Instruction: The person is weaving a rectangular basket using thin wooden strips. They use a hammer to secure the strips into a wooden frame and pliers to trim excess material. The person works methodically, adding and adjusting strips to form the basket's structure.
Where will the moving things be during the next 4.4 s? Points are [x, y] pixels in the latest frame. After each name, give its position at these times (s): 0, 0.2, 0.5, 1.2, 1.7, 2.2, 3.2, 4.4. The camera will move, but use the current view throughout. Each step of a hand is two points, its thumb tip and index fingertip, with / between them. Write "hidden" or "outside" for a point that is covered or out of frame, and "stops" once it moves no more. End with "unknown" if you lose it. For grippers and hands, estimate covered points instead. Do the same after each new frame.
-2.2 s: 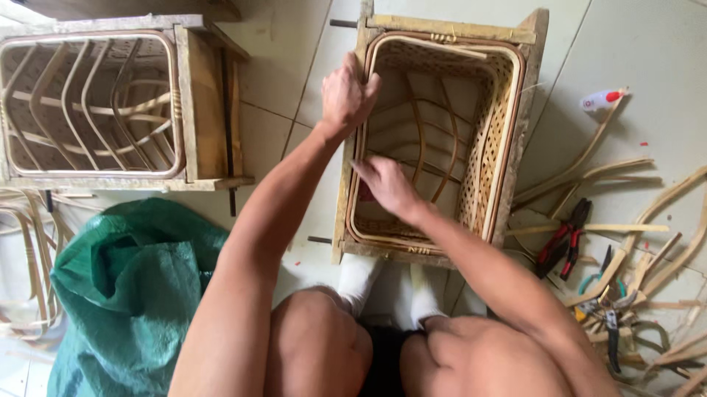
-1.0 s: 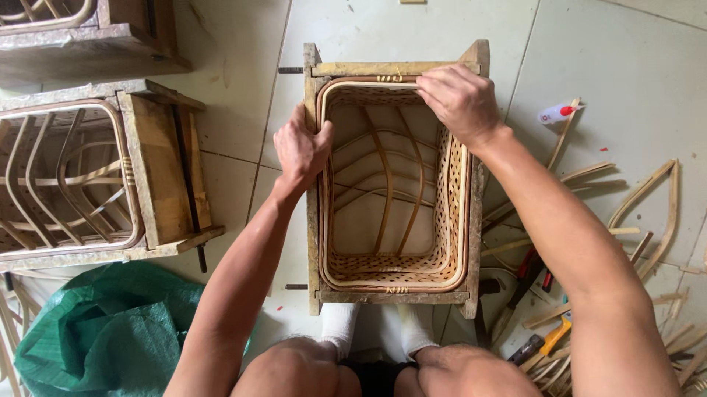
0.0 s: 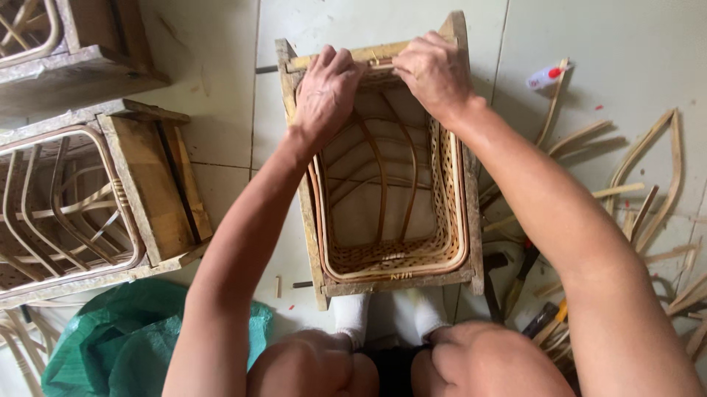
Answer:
wooden mold frame with woven basket: [383, 171] [386, 172] [388, 176] [357, 178] [359, 171] [383, 184] [384, 186] [383, 179]
pale rattan inner rim hoop: [457, 176] [459, 177] [460, 189] [426, 164] [431, 162] [453, 175] [453, 162] [453, 167]
yellow and black handled cutters: [558, 314] [558, 314] [558, 314] [558, 314] [558, 314] [558, 314] [427, 183] [392, 142]
left hand: [357, 69]/[361, 69] [358, 76]/[361, 70] [357, 82]/[366, 76] [328, 88]/[327, 92] [329, 89]/[330, 89] [351, 91]/[363, 86] [358, 94]/[369, 87] [363, 97]/[373, 84]
right hand: [394, 65]/[398, 67] [396, 67]/[399, 67] [397, 77]/[397, 63] [533, 234]/[563, 219] [576, 270]/[617, 266] [556, 312]/[614, 313] [413, 202]/[411, 170] [380, 163]/[386, 134]

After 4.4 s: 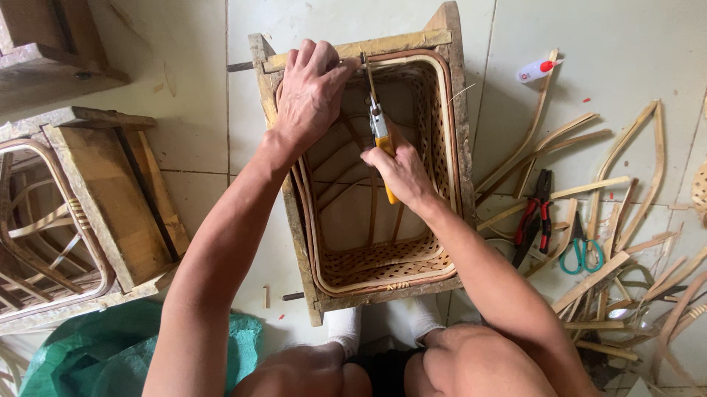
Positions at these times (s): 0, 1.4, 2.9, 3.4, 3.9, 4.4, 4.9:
wooden mold frame with woven basket: [372, 174] [359, 180] [363, 179] [357, 181] [359, 179] [355, 187] [362, 167]
pale rattan inner rim hoop: [452, 160] [445, 165] [442, 189] [436, 190] [440, 179] [440, 193] [443, 155]
yellow and black handled cutters: [381, 132] [571, 273] [567, 264] stops
left hand: [345, 76]/[357, 60] [356, 70]/[352, 62] [352, 105]/[350, 93] [349, 99]/[345, 92] [349, 98]/[347, 90] [352, 97]/[345, 90] [354, 75]/[352, 72]
right hand: [368, 154]/[373, 118] [558, 248]/[601, 246] [364, 80]/[370, 87] [363, 75]/[367, 87] [367, 75]/[367, 82] [405, 87]/[411, 88] [421, 70]/[427, 53]

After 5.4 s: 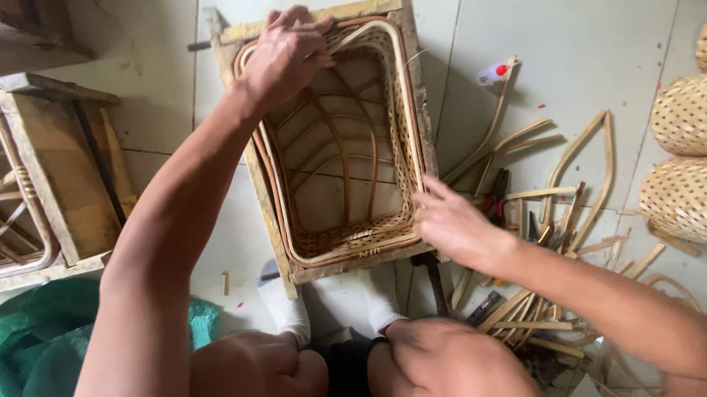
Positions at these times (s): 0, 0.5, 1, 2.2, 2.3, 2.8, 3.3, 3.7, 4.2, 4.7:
wooden mold frame with woven basket: [337, 143] [334, 149] [345, 146] [342, 147] [344, 149] [337, 150] [340, 153] stops
pale rattan inner rim hoop: [412, 127] [409, 120] [419, 125] [423, 127] [420, 128] [418, 125] [417, 126] [417, 131] [420, 139] [419, 129]
dark hammer: [434, 278] [434, 278] hidden [463, 272] [488, 286] [446, 204] [419, 214] [349, 253] [430, 240] [431, 275]
left hand: [332, 60]/[321, 62] [326, 71]/[317, 68] [325, 69]/[321, 70] [333, 70]/[322, 67] [334, 71]/[321, 70] [331, 72]/[323, 69] [326, 74]/[320, 72] [327, 77]/[317, 71] [328, 80]/[317, 78] [324, 73]/[315, 77]
right hand: [424, 227]/[425, 231] [432, 240]/[431, 228] [346, 263]/[346, 255] [454, 287]/[461, 285] [475, 302]/[481, 290] [447, 219]/[450, 200] [425, 232]/[421, 214] [360, 259]/[356, 238] [433, 259]/[429, 240] [437, 288]/[431, 261]

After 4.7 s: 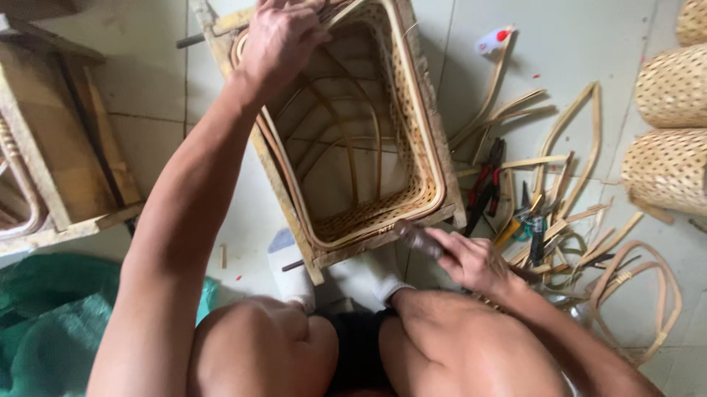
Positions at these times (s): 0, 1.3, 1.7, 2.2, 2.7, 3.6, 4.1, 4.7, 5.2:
wooden mold frame with woven basket: [340, 127] [334, 130] [333, 127] [327, 126] [329, 129] [335, 143] [333, 145] [337, 152] [340, 156]
pale rattan inner rim hoop: [419, 97] [412, 94] [410, 96] [408, 98] [398, 92] [404, 106] [405, 106] [406, 116] [416, 147]
dark hammer: [431, 245] [446, 211] [419, 253] [470, 216] [480, 253] [419, 263] [419, 263] [498, 268] [249, 71]
left hand: [321, 36]/[312, 40] [310, 40]/[301, 47] [308, 45]/[298, 45] [306, 47]/[298, 44] [297, 43]/[289, 42] [303, 56]/[296, 55] [302, 61]/[294, 56] [305, 65]/[299, 57] [313, 72]/[315, 61]
right hand: [436, 257]/[431, 230] [453, 221]/[450, 213] [433, 257]/[427, 231] [470, 231]/[472, 227] [455, 285]/[463, 252] [465, 198]/[459, 179] [426, 304]/[408, 290] [401, 340]/[380, 328] [242, 90]/[237, 71]

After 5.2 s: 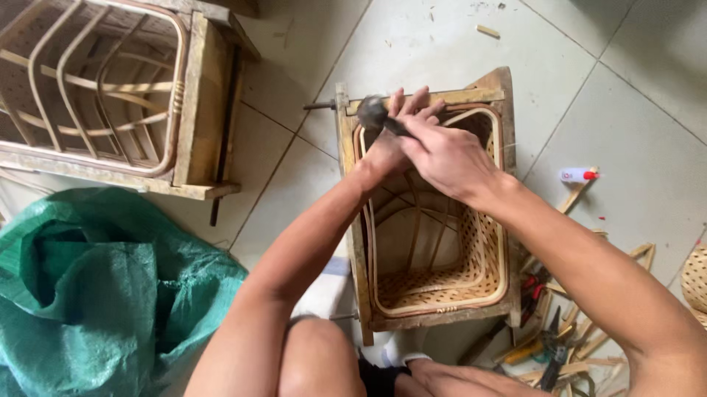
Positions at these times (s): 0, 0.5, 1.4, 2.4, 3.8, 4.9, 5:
wooden mold frame with woven basket: [429, 207] [429, 211] [422, 194] [423, 197] [430, 190] [426, 199] [428, 200]
pale rattan inner rim hoop: [502, 221] [498, 210] [493, 180] [492, 183] [487, 184] [487, 195] [488, 195]
dark hammer: [387, 121] [472, 83] [565, 315] [476, 321] stops
left hand: [431, 135]/[434, 127] [417, 130]/[423, 122] [423, 122]/[414, 119] [421, 123]/[413, 118] [422, 116]/[419, 109] [425, 123]/[418, 109] [425, 123]/[419, 103]
right hand: [404, 141]/[400, 125] [483, 111]/[475, 103] [520, 322]/[560, 300] [445, 252]/[435, 237] [369, 173]/[364, 169] [490, 176]/[465, 160] [490, 176]/[465, 160]

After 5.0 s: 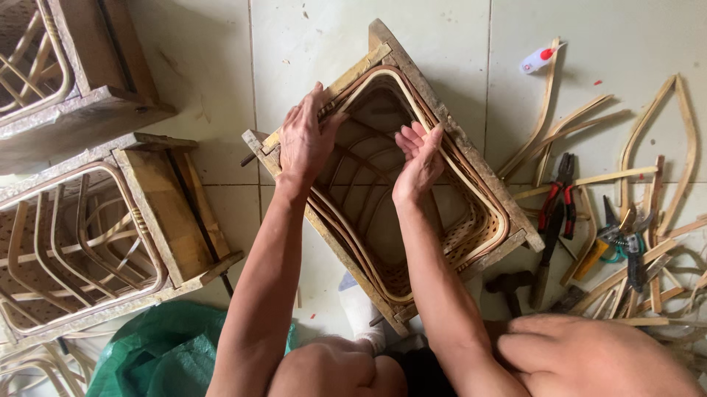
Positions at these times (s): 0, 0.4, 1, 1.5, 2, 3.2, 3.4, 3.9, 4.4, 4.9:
wooden mold frame with woven basket: [389, 185] [387, 182] [382, 186] [379, 180] [357, 171] [360, 174] [365, 174] [370, 182] [375, 179] [376, 181]
pale rattan inner rim hoop: [449, 152] [445, 150] [443, 155] [448, 155] [418, 134] [451, 169] [456, 170] [454, 189] [462, 183] [478, 202]
long bent bamboo strip: [544, 121] [544, 121] [544, 121] [544, 121] [544, 121] [423, 143] [428, 142] [426, 161] [432, 158] [442, 173]
left hand: [342, 115]/[327, 98] [339, 112]/[330, 90] [334, 105]/[320, 81] [324, 101]/[320, 85] [309, 101]/[305, 84] [317, 98]/[313, 84] [320, 99]/[315, 82] [326, 107]/[322, 78] [318, 107]/[336, 82] [319, 112]/[338, 84]
right hand: [440, 132]/[416, 123] [439, 129]/[414, 120] [426, 127]/[407, 119] [338, 90]/[333, 77] [537, 72]/[545, 66] [368, 84]/[358, 60] [380, 82]/[371, 58] [367, 114]/[358, 97] [361, 119]/[353, 106] [377, 115]/[371, 97]

